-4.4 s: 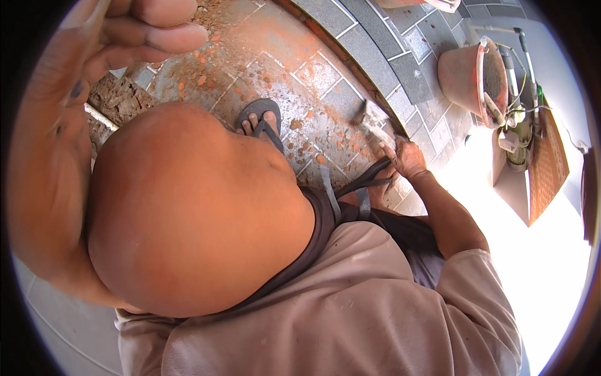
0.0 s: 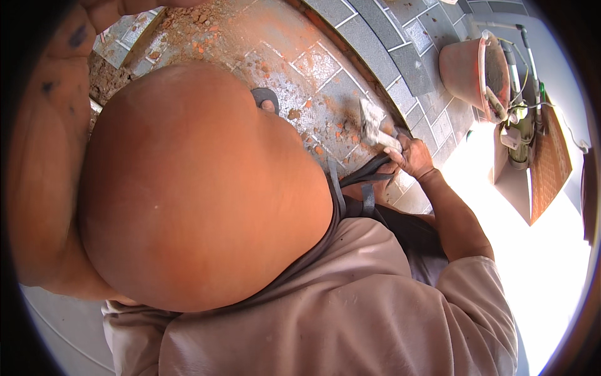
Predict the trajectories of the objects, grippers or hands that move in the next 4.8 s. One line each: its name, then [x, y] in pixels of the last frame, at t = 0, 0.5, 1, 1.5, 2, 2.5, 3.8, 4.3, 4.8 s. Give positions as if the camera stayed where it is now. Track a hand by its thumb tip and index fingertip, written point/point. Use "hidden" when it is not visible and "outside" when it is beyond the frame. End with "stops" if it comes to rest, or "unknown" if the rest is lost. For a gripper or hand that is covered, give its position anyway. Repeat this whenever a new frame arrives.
hammer with a wooden handle: [389, 141] [395, 140] [410, 111] [438, 50] [470, 101] [497, 205] [378, 180] [363, 130] [366, 122]
right hand: [388, 146]/[398, 141] [389, 147]/[402, 150] [420, 125]/[429, 107] [455, 65]/[454, 53] [485, 117]/[482, 116] [503, 216]/[501, 213] [388, 170]/[372, 151] [370, 126]/[352, 111] [372, 115]/[355, 105]

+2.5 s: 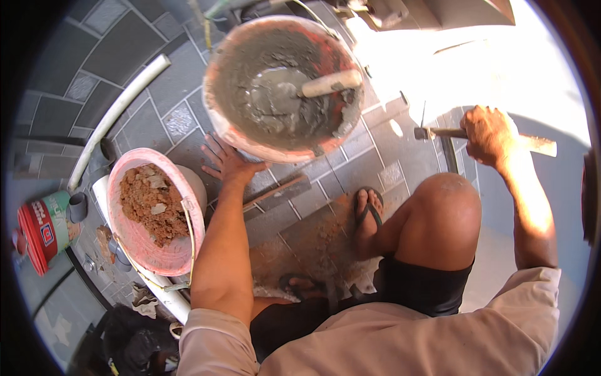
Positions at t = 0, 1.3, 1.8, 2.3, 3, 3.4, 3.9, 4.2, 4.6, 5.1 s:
hammer with a wooden handle: [460, 134] [370, 269] [331, 246] [326, 237] [323, 232] [325, 240] [311, 240] [316, 234] [320, 234] [313, 239]
left hand: [263, 165]/[214, 135] [219, 136]/[192, 138] outside/[241, 358] outside/[246, 368] outside/[241, 368] stops
right hand: [478, 137]/[473, 132] [352, 267]/[335, 273] [320, 245]/[305, 250] [313, 235]/[301, 240] [309, 232]/[301, 240] [307, 237]/[297, 243] [299, 240]/[288, 250] [304, 232]/[294, 240] [304, 230]/[295, 238] [300, 237]/[289, 244]

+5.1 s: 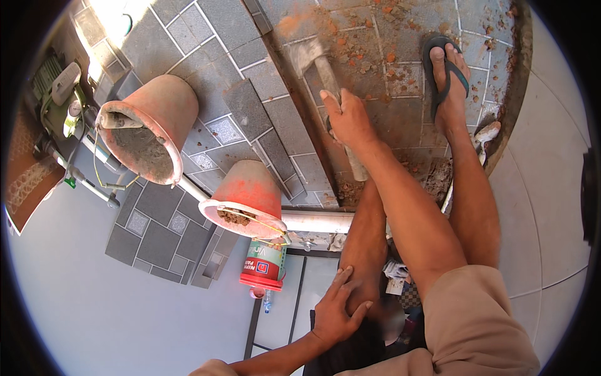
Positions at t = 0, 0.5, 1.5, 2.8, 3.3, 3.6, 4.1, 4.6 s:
hammer with a wooden handle: [330, 83] [328, 94] [313, 79] [414, 27] [414, 27] [415, 18] [324, 60] [319, 56]
left hand: [368, 302]/[359, 281] [367, 303]/[358, 282] [370, 302]/[361, 282] [377, 305]/[369, 288] [385, 304]/[376, 288] [383, 304]/[373, 287] stops
right hand: [323, 95]/[334, 105] [323, 101]/[335, 111] [307, 91]/[323, 99] [305, 47]/[282, 34] [345, 46]/[344, 27] [407, 18]/[425, 8] [315, 60]/[329, 65] [309, 55]/[327, 60]

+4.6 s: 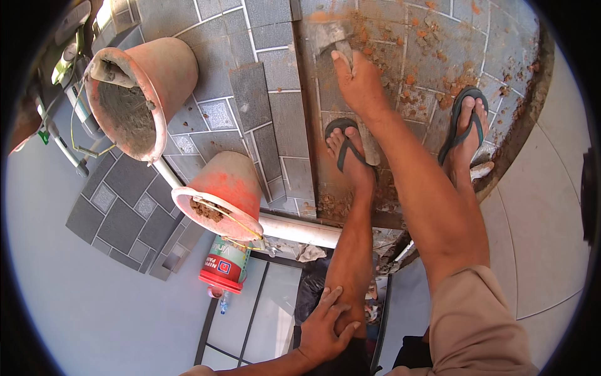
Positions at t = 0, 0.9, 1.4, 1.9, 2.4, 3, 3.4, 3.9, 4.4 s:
hammer with a wooden handle: [347, 58] [343, 66] [346, 81] [341, 90] [337, 81] [337, 86] [339, 84] [342, 99] [335, 121]
right hand: [332, 56]/[346, 66] [331, 74]/[347, 81] [333, 85]/[346, 90] [332, 91]/[342, 98] [327, 81]/[337, 90] [330, 85]/[343, 91] [333, 93]/[348, 97] [334, 104]/[345, 107] [331, 119]/[343, 124]

